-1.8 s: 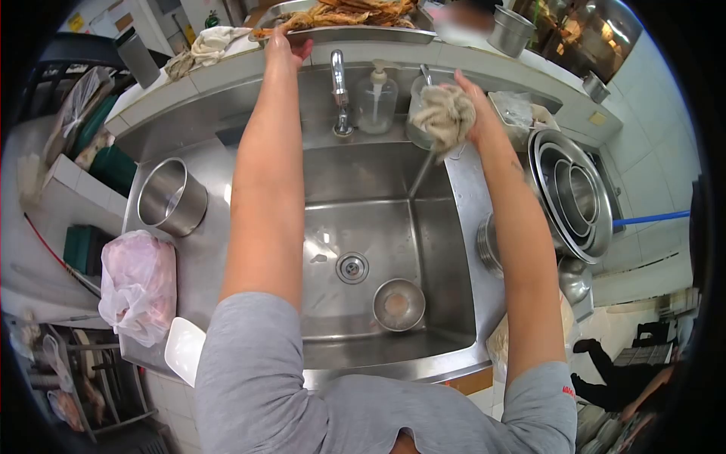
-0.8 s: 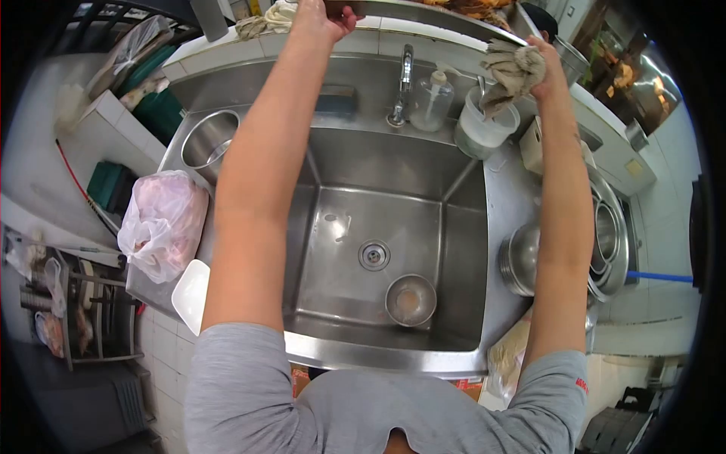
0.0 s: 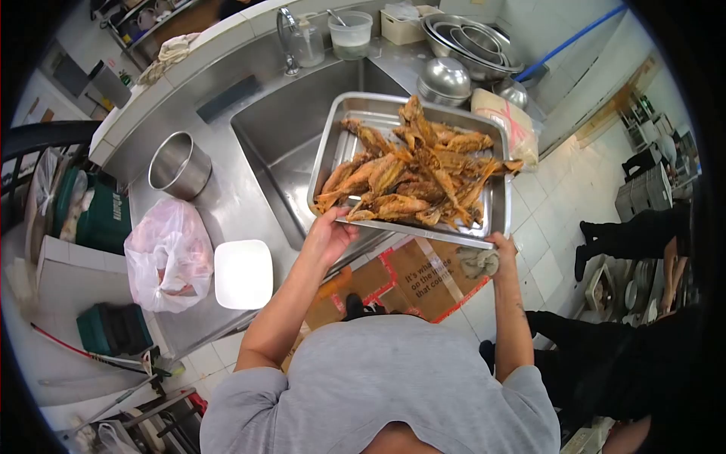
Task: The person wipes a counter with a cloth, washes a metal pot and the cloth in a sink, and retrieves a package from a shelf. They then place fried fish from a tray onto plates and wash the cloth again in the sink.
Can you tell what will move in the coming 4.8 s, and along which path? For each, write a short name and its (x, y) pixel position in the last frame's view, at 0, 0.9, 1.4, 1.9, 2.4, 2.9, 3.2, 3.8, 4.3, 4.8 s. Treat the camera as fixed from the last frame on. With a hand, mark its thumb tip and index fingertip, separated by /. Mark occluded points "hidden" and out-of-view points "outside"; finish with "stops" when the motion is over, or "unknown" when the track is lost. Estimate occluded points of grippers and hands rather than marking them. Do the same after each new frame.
steel tray of fried fish: (411, 170) (420, 203) (421, 205) (422, 203) (416, 201) stops
beige cloth: (479, 262) (460, 291) (468, 288) (469, 284) stops
fried fish: hidden hidden hidden hidden hidden (378, 211) (324, 205) (246, 267) (250, 249) hidden
fried fish: hidden hidden hidden hidden hidden hidden (396, 239) (397, 240) (406, 219) (345, 215)
left hand: (343, 208)/(348, 208) (440, 202)/(450, 193) (392, 142)/(381, 132) (406, 214)/(393, 195) (371, 171)/(360, 159) (352, 223)/(345, 217) (292, 214)/(285, 214) (245, 291)/(235, 288) (381, 216)/(378, 202) (335, 211)/(335, 204)
right hand: (489, 238)/(487, 233) (474, 270)/(474, 260) (482, 267)/(483, 259) (484, 263)/(485, 262) (483, 261)/(483, 259) (485, 260)/(486, 259) (483, 260)/(483, 259) (485, 259)/(485, 258) stops

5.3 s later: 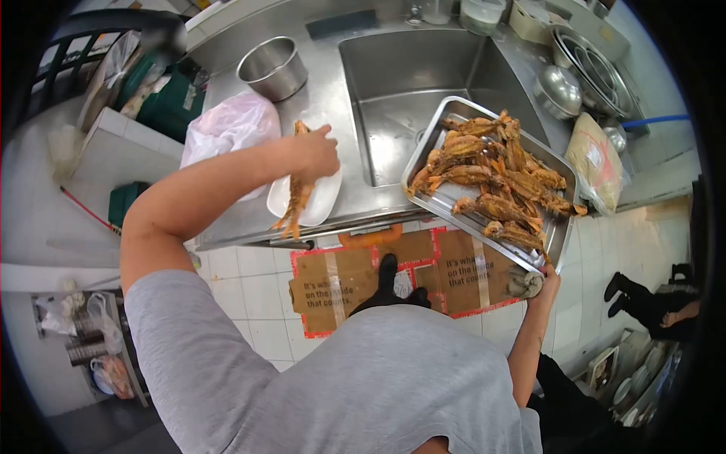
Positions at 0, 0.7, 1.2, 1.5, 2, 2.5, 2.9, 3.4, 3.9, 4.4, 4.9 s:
steel tray of fried fish: (490, 184) (508, 184) (508, 185) (505, 184) (500, 185) (499, 186) (501, 185) (496, 186) (487, 182) (487, 183) (495, 181)
fried fish: hidden hidden hidden hidden (529, 164) (508, 160) (534, 146) (542, 151) (304, 185) (313, 179) (313, 179)
left hand: (309, 178)/(313, 176) (529, 188)/(539, 183) (524, 158)/(541, 156) (505, 158)/(510, 154) (536, 158)/(538, 149) (517, 167)/(516, 154) (520, 150)/(527, 129) (520, 148)/(535, 133) (297, 174)/(311, 169) (270, 158)/(277, 149) (409, 187)/(414, 183)

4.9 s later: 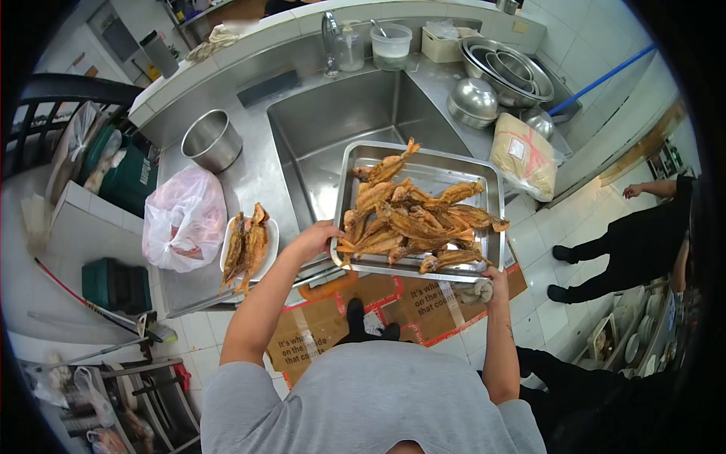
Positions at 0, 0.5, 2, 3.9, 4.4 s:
steel tray of fried fish: (420, 210) (409, 183) (305, 11) hidden hidden
beige cloth: (475, 292) (480, 261) (365, 14) (357, 125) (350, 109)
left hand: (340, 235)/(345, 230) (320, 205)/(320, 204) (237, 11)/(239, 19) (350, 91)/(346, 98) (355, 123)/(346, 113)
right hand: (486, 271)/(485, 263) (487, 239)/(485, 232) outside (349, 90)/(343, 100) (346, 95)/(343, 98)

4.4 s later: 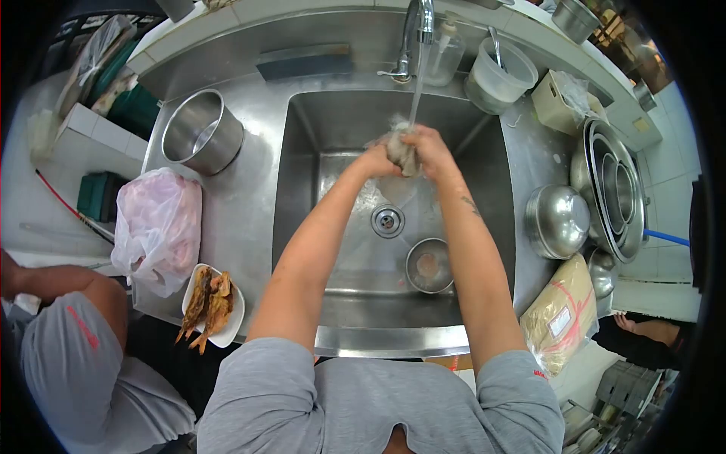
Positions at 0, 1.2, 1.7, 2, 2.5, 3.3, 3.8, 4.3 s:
beige cloth: (400, 151) (419, 149) (434, 179) (432, 181) (441, 218) (455, 289) (482, 367) (473, 409)
chrome faucet handle: (395, 75) (395, 75) (395, 75) (395, 75) (395, 75) (423, 81) (452, 143) hidden
left hand: (399, 170)/(395, 145) (401, 127)/(401, 133) (443, 201)/(441, 196) (437, 206)/(428, 207) (430, 229)/(419, 226) (392, 89)/(403, 77) (338, 310)/(329, 314) (223, 337)/(237, 347)
right hand: (403, 134)/(397, 133) (421, 135)/(415, 127) (427, 164)/(419, 141) (434, 174)/(425, 171) (437, 198)/(433, 195) (478, 241)/(465, 249) (517, 350)/(512, 345) (510, 393)/(493, 387)

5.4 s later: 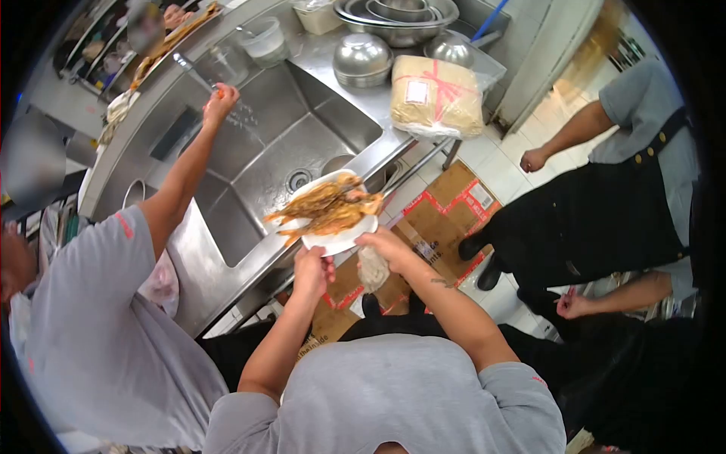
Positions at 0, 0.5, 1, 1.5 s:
beige cloth: (372, 267) (456, 244) (502, 210) (536, 195)
white square plate: (335, 216) (459, 184) (514, 157) (560, 153)
noodle package with red ribbon: (436, 98) (436, 98) (436, 96) (475, 92)
fried fish: (312, 199) (449, 161) (509, 137) (563, 141)
fried fish: (327, 209) (457, 178) (513, 152) (560, 152)
fried fish: (339, 218) (462, 190) (517, 164) (560, 159)
left hand: (322, 249)/(323, 247) (390, 202)/(385, 199) (442, 132)/(451, 118) (500, 98)/(504, 94)
right hand: (356, 237)/(351, 233) (471, 216)/(466, 211) (518, 190)/(511, 189) (553, 186)/(545, 181)

